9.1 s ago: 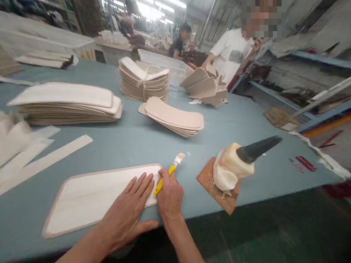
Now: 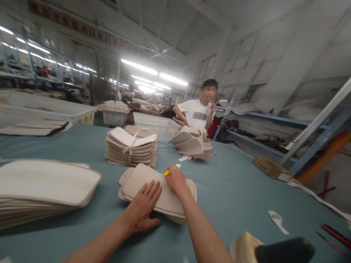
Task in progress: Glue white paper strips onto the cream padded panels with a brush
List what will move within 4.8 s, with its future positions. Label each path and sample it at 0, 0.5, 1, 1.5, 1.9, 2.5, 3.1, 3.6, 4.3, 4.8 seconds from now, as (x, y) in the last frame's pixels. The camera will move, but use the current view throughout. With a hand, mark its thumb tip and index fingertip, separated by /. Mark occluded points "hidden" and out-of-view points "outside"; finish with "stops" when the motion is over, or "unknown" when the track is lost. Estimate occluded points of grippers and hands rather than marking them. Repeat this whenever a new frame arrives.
yellow-handled glue brush: (172, 170) (166, 180) (165, 187) (166, 182) (163, 187) (161, 225) outside outside outside outside
stack of cream padded panels: (158, 192) (154, 204) (151, 213) (150, 214) (149, 220) (131, 246) outside outside hidden hidden
left hand: (156, 223)/(163, 189) (158, 236)/(159, 199) (144, 224)/(150, 205) (145, 224)/(149, 205) (144, 227)/(138, 205) (108, 240)/(112, 222) unknown
right hand: (166, 172)/(169, 171) (155, 183)/(160, 182) (149, 194)/(158, 189) (150, 193)/(161, 184) (147, 201)/(156, 189) (154, 252)/(152, 234) outside unknown

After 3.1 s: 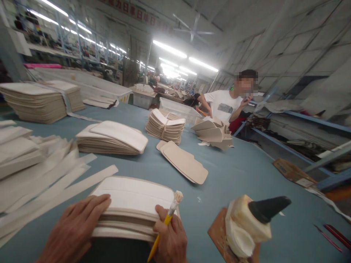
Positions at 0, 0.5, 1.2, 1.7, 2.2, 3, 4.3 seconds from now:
yellow-handled glue brush: (166, 221) (170, 239) (174, 220) (158, 206) (158, 206) (168, 206) (112, 215)
stack of cream padded panels: (133, 207) (129, 220) (120, 229) (125, 236) (126, 231) (125, 229) (121, 233)
right hand: (160, 226)/(156, 229) (143, 262)/(154, 259) (161, 217)/(163, 219) (152, 210)/(148, 208) (153, 208)/(148, 208) (159, 208)/(160, 200) (112, 202)/(109, 216)

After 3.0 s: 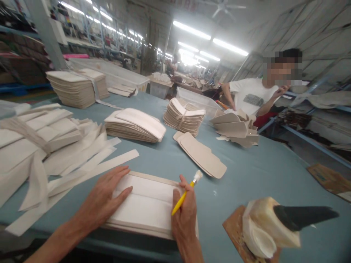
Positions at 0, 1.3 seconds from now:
yellow-handled glue brush: (186, 192) (138, 191)
left hand: (130, 187)/(129, 172) (109, 204)/(116, 185)
right hand: (178, 192)/(179, 186) (137, 180)/(134, 192)

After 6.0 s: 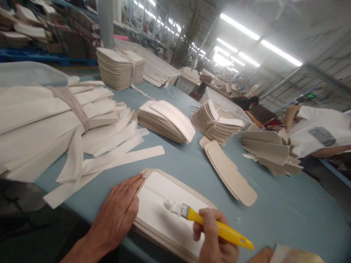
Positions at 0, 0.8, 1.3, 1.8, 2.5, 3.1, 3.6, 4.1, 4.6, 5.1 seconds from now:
yellow-handled glue brush: (206, 223) (176, 193) (237, 232) (265, 255) (168, 200) (223, 229) (257, 261) outside (233, 245) outside
stack of cream padded panels: (174, 215) (170, 213) (170, 210) (170, 207) (171, 215) (170, 209) (170, 208) (171, 207) (172, 208) (173, 211)
right hand: (208, 209)/(200, 219) (172, 180)/(173, 195) (237, 216)/(233, 236) (263, 235)/(259, 257) (163, 190)/(161, 200) (216, 219)/(213, 228) (251, 251)/(246, 257) outside (226, 237)/(222, 242) outside

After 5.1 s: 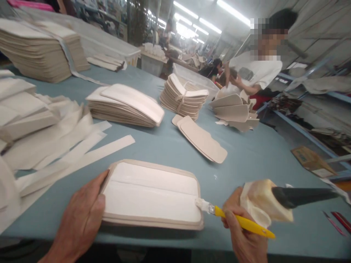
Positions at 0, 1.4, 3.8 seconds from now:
yellow-handled glue brush: (231, 218) (212, 212) (227, 210)
right hand: (226, 208)/(225, 216) (205, 194)/(204, 209) (227, 197)/(220, 210)

